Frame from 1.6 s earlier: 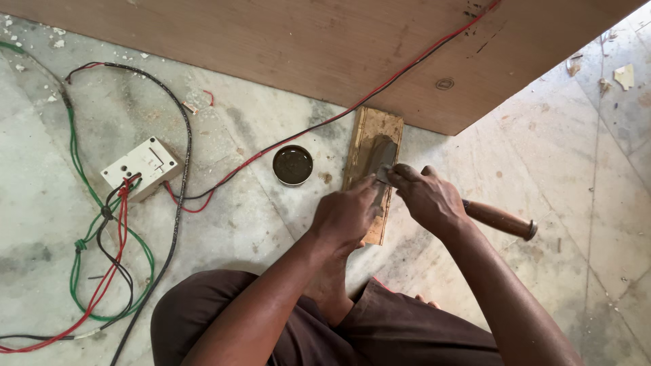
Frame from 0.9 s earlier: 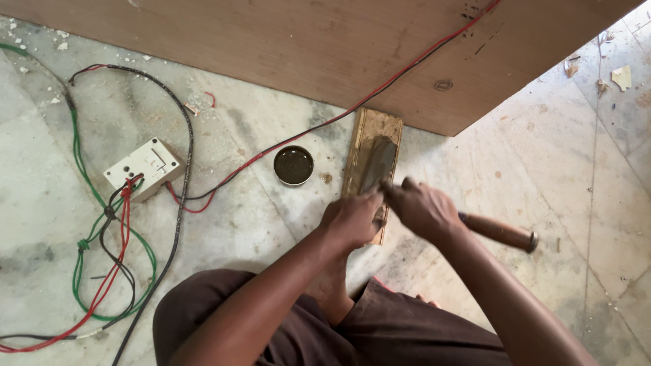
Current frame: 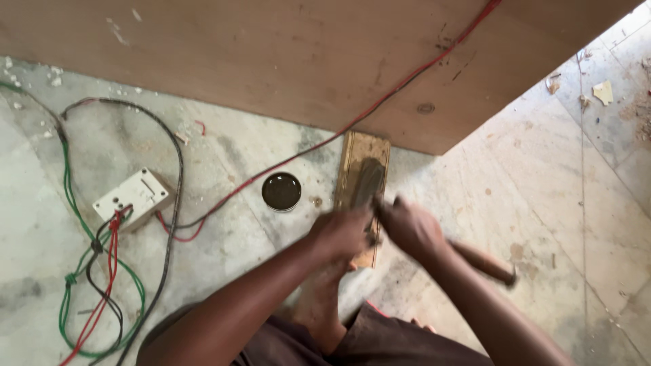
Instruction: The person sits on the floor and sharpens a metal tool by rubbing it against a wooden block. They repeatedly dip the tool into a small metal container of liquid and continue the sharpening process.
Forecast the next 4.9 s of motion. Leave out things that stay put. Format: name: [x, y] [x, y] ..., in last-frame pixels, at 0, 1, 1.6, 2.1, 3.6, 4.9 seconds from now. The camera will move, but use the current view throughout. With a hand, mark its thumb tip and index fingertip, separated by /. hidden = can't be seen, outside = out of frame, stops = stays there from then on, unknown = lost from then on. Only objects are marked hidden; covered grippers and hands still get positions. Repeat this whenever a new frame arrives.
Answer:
wooden-handled chisel: [449, 245] [446, 255] [445, 223] [443, 220] [441, 270] [443, 263]
left hand: [378, 243]/[373, 207] [364, 261]/[364, 219] [378, 234]/[372, 195] [377, 241]/[366, 193] [370, 280]/[362, 226] [375, 268]/[365, 217]
right hand: [383, 211]/[377, 193] [373, 229]/[373, 212] [382, 195]/[382, 188] [381, 191]/[383, 185] [372, 244]/[366, 225] [371, 231]/[367, 216]

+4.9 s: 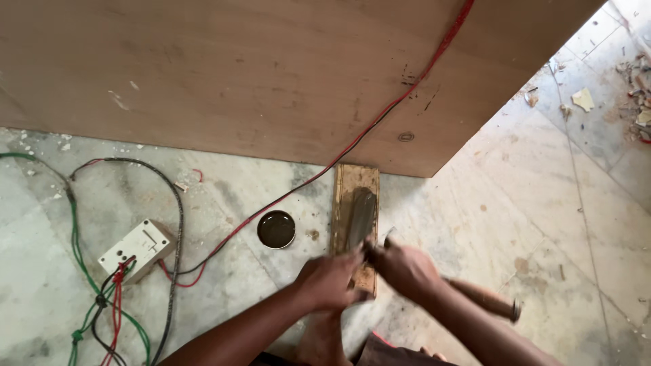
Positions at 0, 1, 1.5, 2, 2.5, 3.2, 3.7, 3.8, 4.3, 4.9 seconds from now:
wooden-handled chisel: [446, 282] [456, 251] [470, 339] [474, 339] [444, 294] [439, 295] [409, 275] stops
left hand: [377, 291]/[364, 240] [379, 226]/[368, 200] [438, 313]/[429, 288] [439, 338]/[425, 300] [341, 271]/[336, 257] [336, 257]/[335, 248] [355, 266]/[366, 242] [358, 270]/[370, 240] [362, 275]/[371, 232] [366, 280]/[372, 231]
right hand: [372, 254]/[368, 239] [440, 194]/[422, 202] [480, 271]/[435, 278] [474, 277]/[438, 279] [375, 288]/[372, 265] [378, 273]/[377, 253] [376, 270]/[389, 245] [376, 271]/[388, 246] [377, 268]/[390, 244] [379, 266]/[394, 242]

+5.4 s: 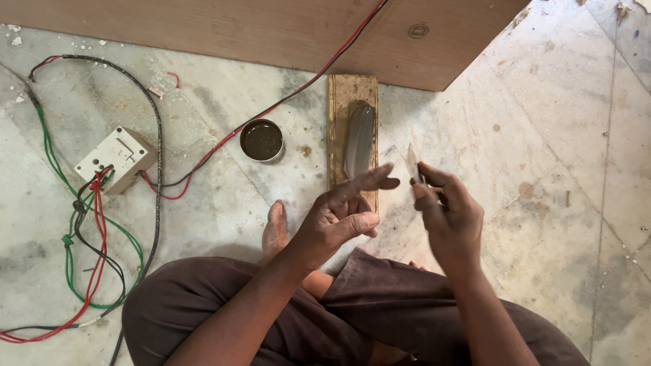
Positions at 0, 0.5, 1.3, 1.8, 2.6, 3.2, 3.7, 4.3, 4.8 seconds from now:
wooden-handled chisel: [439, 208] [413, 234] [406, 224] [411, 228] [410, 239] [408, 235] [409, 233] [414, 225] [413, 197]
left hand: [373, 218]/[382, 164] [376, 206]/[375, 168] [362, 192]/[362, 171] [375, 193]/[361, 165] [308, 175]/[363, 165] [315, 197]/[371, 171] [320, 203]/[376, 174] [356, 179]/[365, 168] [344, 211]/[322, 185]
right hand: [418, 185]/[421, 168] [430, 189]/[399, 198] [412, 203]/[390, 199] [389, 212]/[381, 208] [413, 194]/[391, 209] [416, 196]/[401, 220] [418, 195]/[402, 215] [413, 184]/[397, 201] [396, 182]/[388, 175]

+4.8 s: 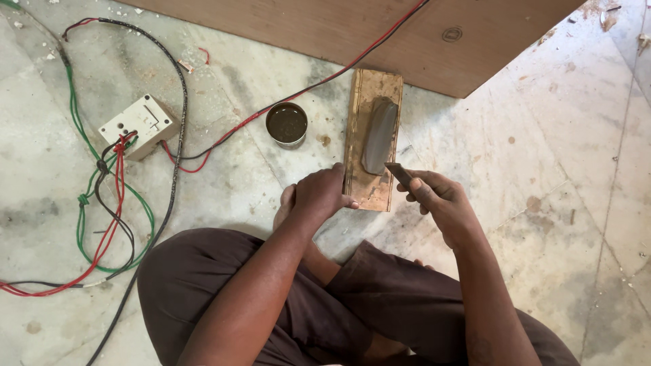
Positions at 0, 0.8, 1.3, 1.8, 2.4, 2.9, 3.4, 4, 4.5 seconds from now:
wooden-handled chisel: [427, 198] [449, 217] [446, 209] [402, 130] [425, 157] [475, 195] [471, 193] stops
left hand: [355, 207]/[336, 179] [389, 154]/[382, 162] [316, 97]/[311, 87] [291, 75]/[295, 68] [307, 79]/[311, 75] [372, 127]/[364, 120] [382, 176]/[388, 146] [380, 192]/[376, 161] [377, 206]/[380, 156]
right hand: [413, 182]/[404, 175] [389, 198]/[408, 173] [390, 183]/[399, 160] [330, 125]/[336, 117] [375, 148]/[378, 118] [420, 162]/[419, 148] [407, 163]/[405, 142] [389, 168]/[388, 153] [391, 165]/[392, 155]

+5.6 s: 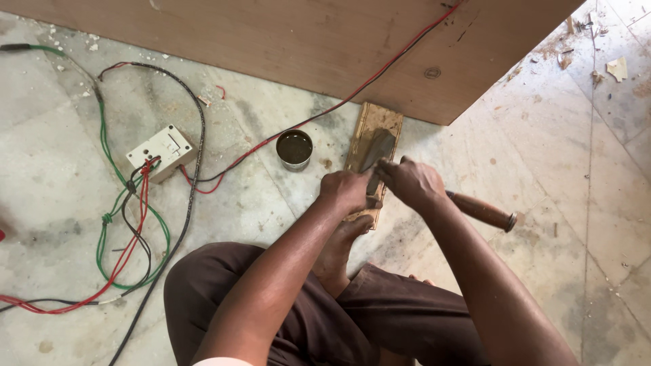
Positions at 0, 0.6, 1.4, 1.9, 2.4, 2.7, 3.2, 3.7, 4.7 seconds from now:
wooden-handled chisel: [446, 195] [402, 197] [440, 190] [442, 168] [439, 191] [440, 179] [440, 176] [438, 199] [438, 211]
wooden block with grey sharpening stone: [370, 164] [359, 163] stops
left hand: [381, 211]/[371, 168] [357, 170]/[330, 149] [358, 201]/[365, 171] [367, 195]/[360, 173] [368, 204]/[362, 176] [372, 188]/[363, 165] [366, 169]/[359, 167] [372, 205]/[362, 173] [357, 219]/[359, 181]
right hand: [377, 172]/[380, 164] [388, 152]/[388, 151] [368, 172]/[372, 163] [371, 152]/[373, 143] [370, 168]/[373, 161] [373, 158]/[377, 154] [372, 155]/[375, 149] [369, 173]/[370, 169] [369, 187]/[371, 177]

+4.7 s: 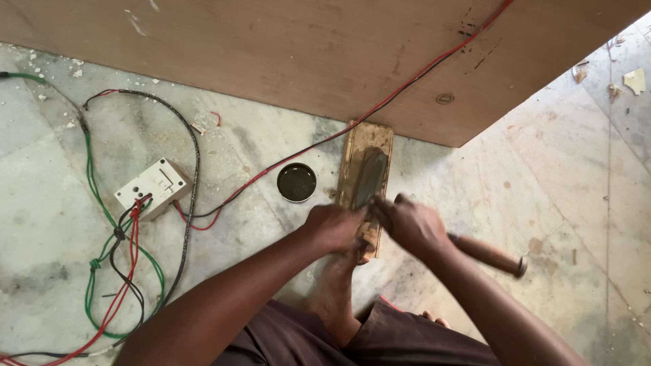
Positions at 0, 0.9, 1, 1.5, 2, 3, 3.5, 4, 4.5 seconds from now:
wooden-handled chisel: [450, 238] [446, 224] [449, 210] [451, 207] [451, 213] [453, 242] [455, 247] [453, 231] [446, 220]
left hand: [363, 245]/[364, 203] [365, 234]/[363, 205] [375, 208]/[367, 192] [357, 203]/[359, 198] [358, 209]/[361, 199] [351, 232]/[367, 209] [351, 234]/[368, 209] [361, 219]/[362, 205] [357, 212]/[361, 198]
right hand: [375, 212]/[377, 200] [378, 203]/[378, 198] [378, 186]/[381, 180] [379, 184]/[384, 177] [386, 187]/[383, 182] [382, 216]/[378, 199] [380, 225]/[377, 211] [381, 207]/[381, 202] [378, 201]/[379, 193]

